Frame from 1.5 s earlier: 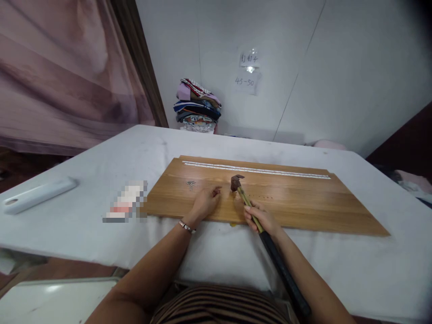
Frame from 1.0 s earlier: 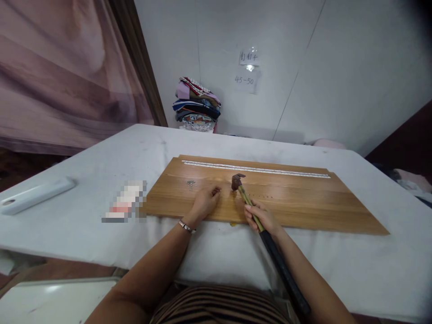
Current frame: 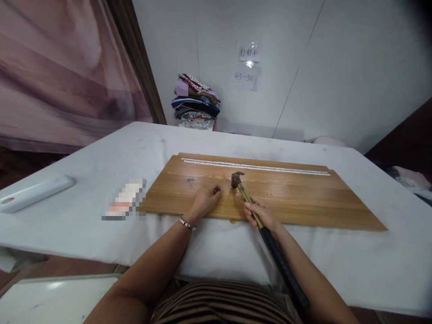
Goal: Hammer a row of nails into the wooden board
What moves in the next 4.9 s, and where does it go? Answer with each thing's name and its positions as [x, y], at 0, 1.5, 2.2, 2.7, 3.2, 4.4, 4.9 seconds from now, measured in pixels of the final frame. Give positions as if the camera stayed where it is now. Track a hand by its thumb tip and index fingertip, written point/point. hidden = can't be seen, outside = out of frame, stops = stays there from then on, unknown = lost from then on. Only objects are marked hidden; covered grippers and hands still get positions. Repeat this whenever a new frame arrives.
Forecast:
left hand: [219, 193]/[221, 194] [218, 192]/[222, 193] [219, 192]/[220, 194] [234, 185]/[237, 187] [235, 186]/[237, 190] [223, 195]/[225, 196] [225, 195]/[226, 199]
right hand: [243, 204]/[243, 203] [243, 204]/[244, 205] [245, 202]/[249, 206] [251, 198]/[253, 200] [252, 199]/[252, 199] [248, 203]/[252, 206] [248, 203]/[250, 204]

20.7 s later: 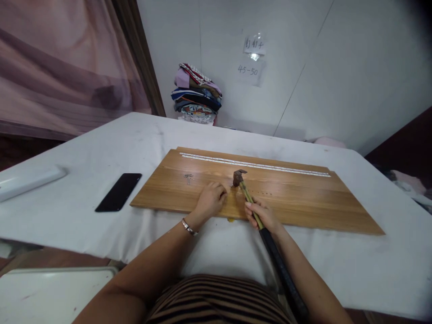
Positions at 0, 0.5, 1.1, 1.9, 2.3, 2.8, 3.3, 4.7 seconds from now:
claw hammer with yellow and black handle: [261, 227] [263, 226] [269, 222] [266, 224] [268, 224] [266, 223] [264, 225] [260, 230]
right hand: [244, 203]/[249, 207] [246, 201]/[251, 205] [257, 196]/[252, 191] [251, 201]/[244, 198] [253, 201]/[246, 198] [251, 201]/[244, 198] [248, 202]/[241, 198] [247, 205]/[243, 200]

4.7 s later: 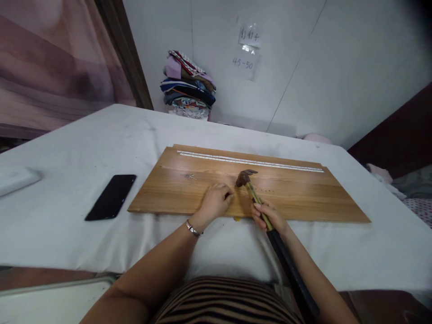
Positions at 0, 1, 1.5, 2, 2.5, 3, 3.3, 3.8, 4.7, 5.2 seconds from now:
claw hammer with yellow and black handle: [269, 228] [269, 228] [270, 227] [271, 226] [241, 203] [204, 221] [207, 218] [207, 215] stops
left hand: [230, 195]/[232, 199] [230, 195]/[232, 199] [230, 195]/[231, 198] [231, 193]/[232, 197] [250, 150]/[251, 165] [235, 178]/[231, 191] [237, 178]/[234, 191] stops
right hand: [255, 204]/[249, 199] [257, 203]/[249, 197] [259, 205]/[250, 196] [258, 203]/[251, 198] [241, 180]/[238, 164] [214, 239]/[212, 241] [215, 236]/[209, 236] [216, 233]/[209, 232] stops

